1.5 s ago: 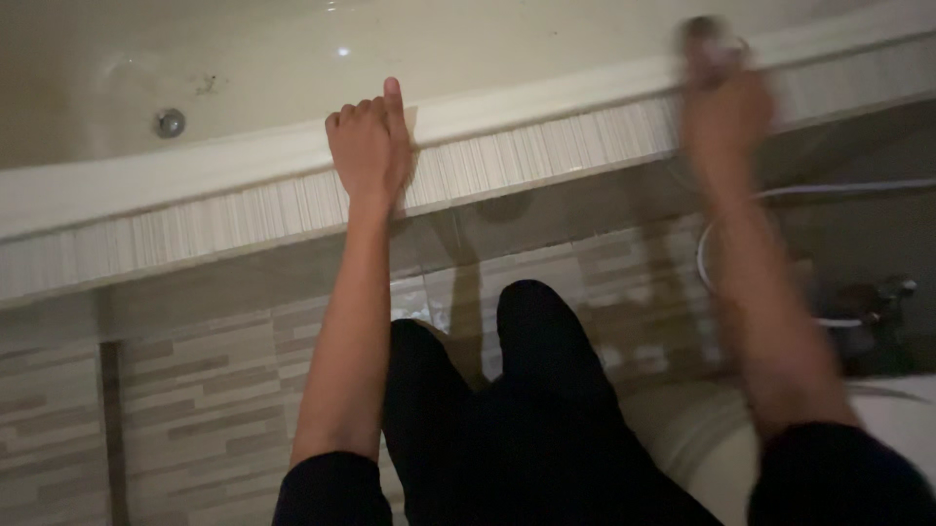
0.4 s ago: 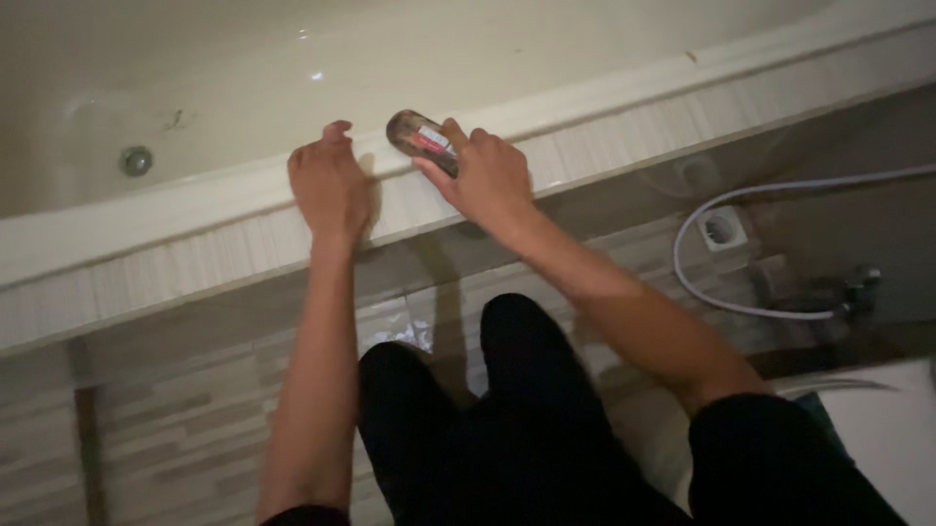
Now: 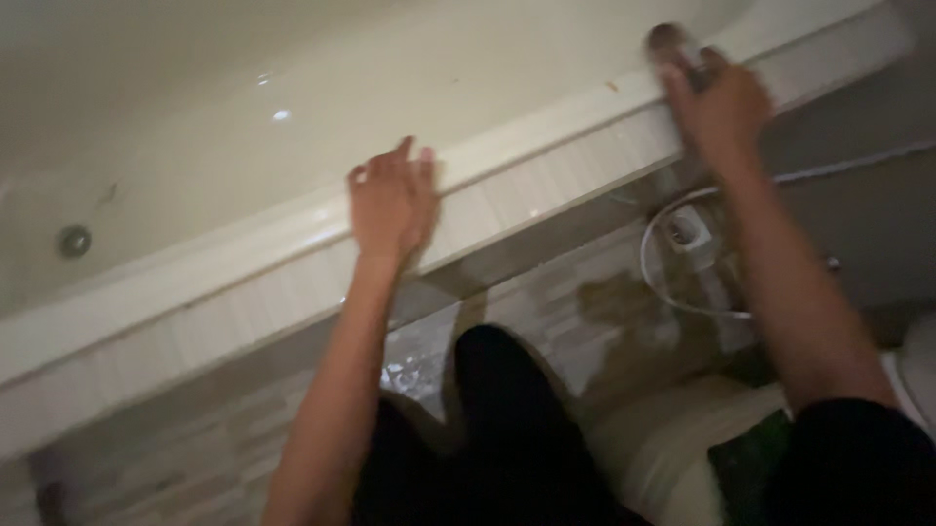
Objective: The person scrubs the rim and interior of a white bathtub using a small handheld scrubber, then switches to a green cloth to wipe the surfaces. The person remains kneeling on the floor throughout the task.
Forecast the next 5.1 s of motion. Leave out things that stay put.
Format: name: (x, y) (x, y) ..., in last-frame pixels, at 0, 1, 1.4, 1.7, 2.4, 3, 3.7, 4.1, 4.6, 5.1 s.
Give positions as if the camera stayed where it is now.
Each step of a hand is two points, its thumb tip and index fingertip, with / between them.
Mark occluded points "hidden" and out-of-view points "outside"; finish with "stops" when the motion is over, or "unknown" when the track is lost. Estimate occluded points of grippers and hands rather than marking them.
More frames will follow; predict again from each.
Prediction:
brown oval scrub brush: (687, 66) (569, 108) (274, 235) (401, 179) (239, 263) (459, 157) (476, 132) (317, 200) (368, 182) (317, 202)
left hand: (426, 156)/(405, 141) (412, 203)/(390, 167) (166, 283)/(167, 255) (166, 280)/(170, 256) (165, 283)/(171, 254) (106, 290)/(116, 278) (77, 303)/(109, 282) (81, 299)/(104, 281) (76, 311)/(116, 281) (78, 307)/(112, 284)
right hand: (665, 75)/(705, 49) (555, 128)/(588, 110) (248, 256)/(282, 207) (382, 208)/(417, 162) (225, 283)/(250, 234) (459, 175)/(456, 140) (470, 155)/(460, 115) (317, 226)/(318, 180) (375, 215)/(361, 163) (328, 236)/(303, 180)

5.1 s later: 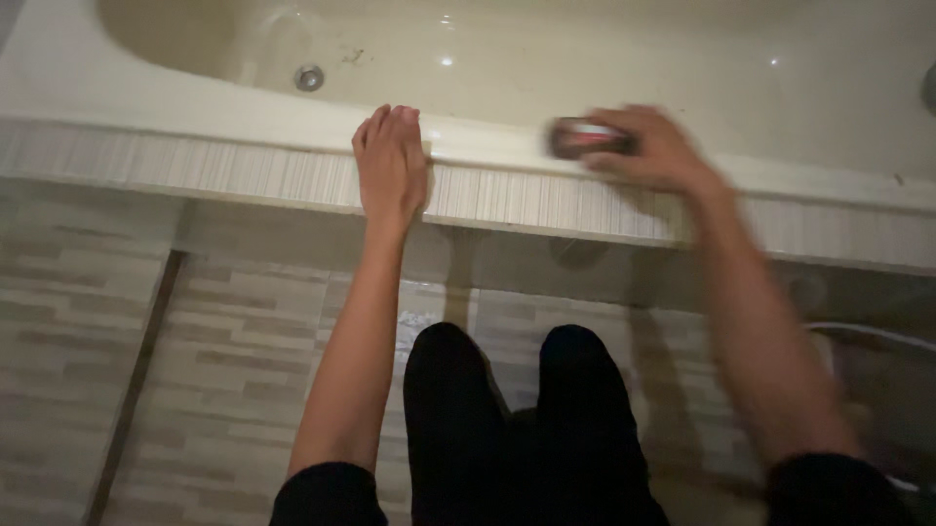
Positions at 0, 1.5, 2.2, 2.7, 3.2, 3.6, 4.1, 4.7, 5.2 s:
brown oval scrub brush: (592, 140) (757, 153) (482, 144) (745, 147) (474, 124) (506, 119) (281, 84) (166, 32) (406, 92)
left hand: (408, 119)/(415, 118) (413, 116)/(418, 115) (404, 120)/(414, 114) (424, 120)/(416, 115) (503, 150)/(484, 106) (520, 141)/(500, 98) (307, 101)/(262, 61) (192, 39)/(148, 24) (425, 113)/(392, 77)
right hand: (587, 171)/(587, 117) (737, 184)/(752, 139) (481, 176)/(483, 122) (719, 177)/(746, 134) (496, 153)/(480, 98) (551, 117)/(538, 69) (328, 147)/(326, 114) (350, 210)/(356, 150) (479, 103)/(470, 81)

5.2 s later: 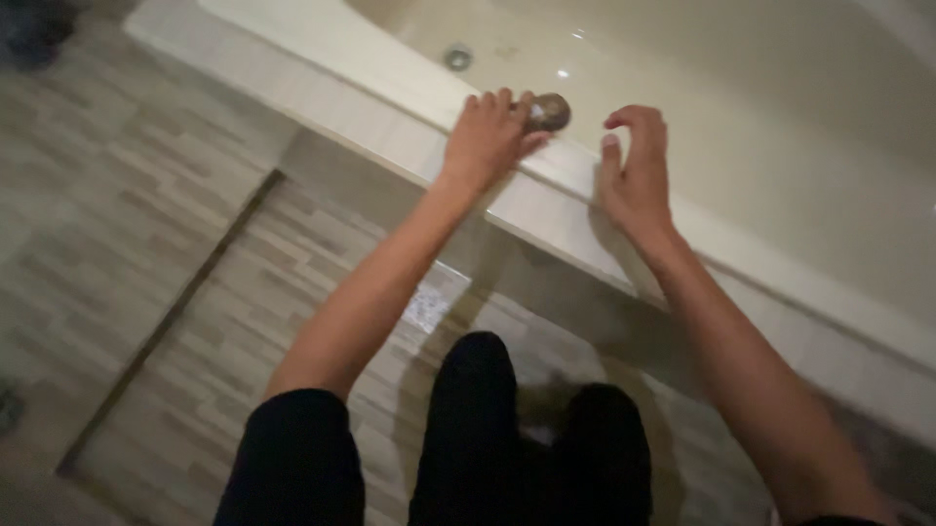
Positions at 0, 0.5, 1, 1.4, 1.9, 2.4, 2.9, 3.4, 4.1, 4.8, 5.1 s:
brown oval scrub brush: (532, 114) (745, 233) (813, 243) outside (834, 250) outside outside outside outside outside outside
left hand: (544, 139)/(522, 96) (720, 184)/(710, 183) (758, 151)/(739, 168) (755, 186)/(706, 196) (725, 188)/(713, 190) (824, 274)/(813, 241) (823, 323)/(832, 290) outside outside outside/(846, 510) (763, 337)/(759, 312)
right hand: (608, 149)/(607, 125) (694, 244)/(731, 170) (709, 237)/(750, 193) outside (724, 242)/(769, 225) outside (892, 371)/outside outside outside outside (926, 411)/outside

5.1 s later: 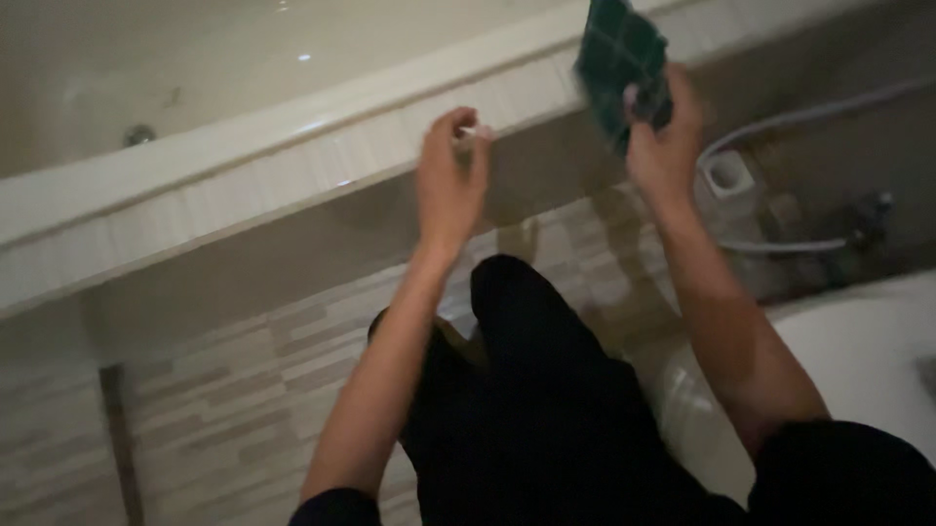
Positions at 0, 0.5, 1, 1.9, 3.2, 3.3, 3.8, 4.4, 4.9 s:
green plaid cloth: (622, 70) (440, 63) outside outside (379, 119) (393, 120) (394, 148) (398, 168) (404, 160)
left hand: (483, 132)/(468, 116) (383, 64)/(371, 81) (383, 62)/(364, 95) (337, 37)/(343, 39) (305, 105)/(314, 108) (295, 107)/(318, 118) (303, 125)/(274, 88) (286, 209)/(300, 150) (371, 225)/(356, 200)
right hand: (628, 85)/(646, 62) (437, 54)/(443, 47) outside outside (471, 70)/(424, 69) (482, 59)/(440, 64) (452, 98)/(436, 89) (451, 109)/(435, 95) (412, 98)/(390, 115)

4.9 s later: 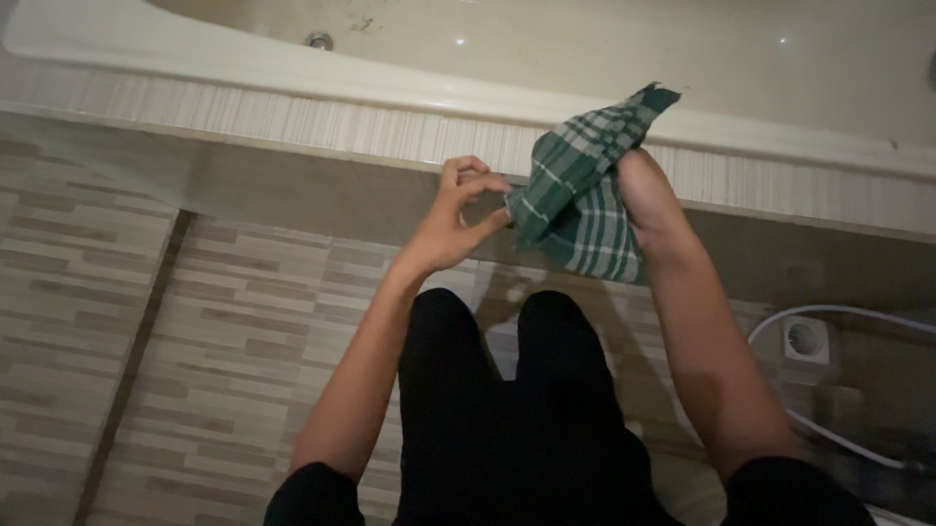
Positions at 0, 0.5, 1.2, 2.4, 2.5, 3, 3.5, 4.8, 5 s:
green plaid cloth: (588, 183) (576, 216) (582, 192) (560, 197) (561, 182) (503, 233) (529, 226) (528, 239) (529, 245)
left hand: (509, 218)/(509, 191) (518, 219)/(516, 189) (511, 239)/(495, 200) (474, 211)/(473, 181) (469, 205)/(469, 182) (494, 198)/(471, 145) (493, 203)/(493, 190) (508, 201)/(524, 198) (505, 205)/(523, 198)
right hand: (607, 134)/(575, 137) (590, 165)/(566, 175) (613, 132)/(592, 148) (636, 195)/(634, 144) (631, 197)/(634, 143) (519, 227)/(510, 205) (537, 216)/(539, 187) (543, 229)/(548, 215) (541, 216)/(546, 207)

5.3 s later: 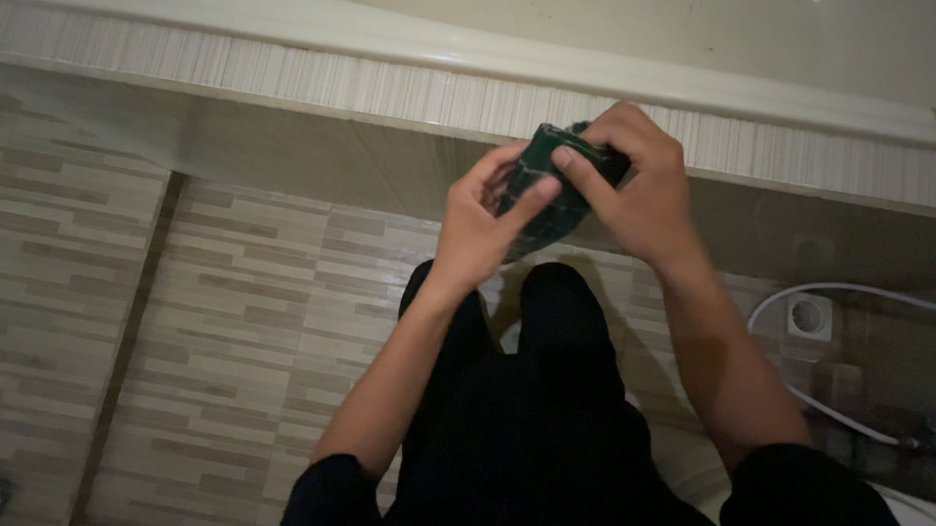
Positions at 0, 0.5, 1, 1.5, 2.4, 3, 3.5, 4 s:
green plaid cloth: (553, 187) (548, 190) (556, 212) (554, 229) (522, 38) outside (910, 65) (886, 33)
left hand: (541, 180)/(545, 152) (530, 184)/(484, 115) (544, 213)/(532, 174) (529, 185)/(533, 181) (533, 32)/(525, 17) (757, 89)/(755, 68) (856, 133)/(812, 81) (827, 120)/(784, 99)
right hand: (557, 159)/(570, 151) (560, 201)/(551, 191) (570, 179)/(554, 206) (554, 215)/(550, 186) (512, 90)/(516, 29) (899, 100)/(913, 94) unknown

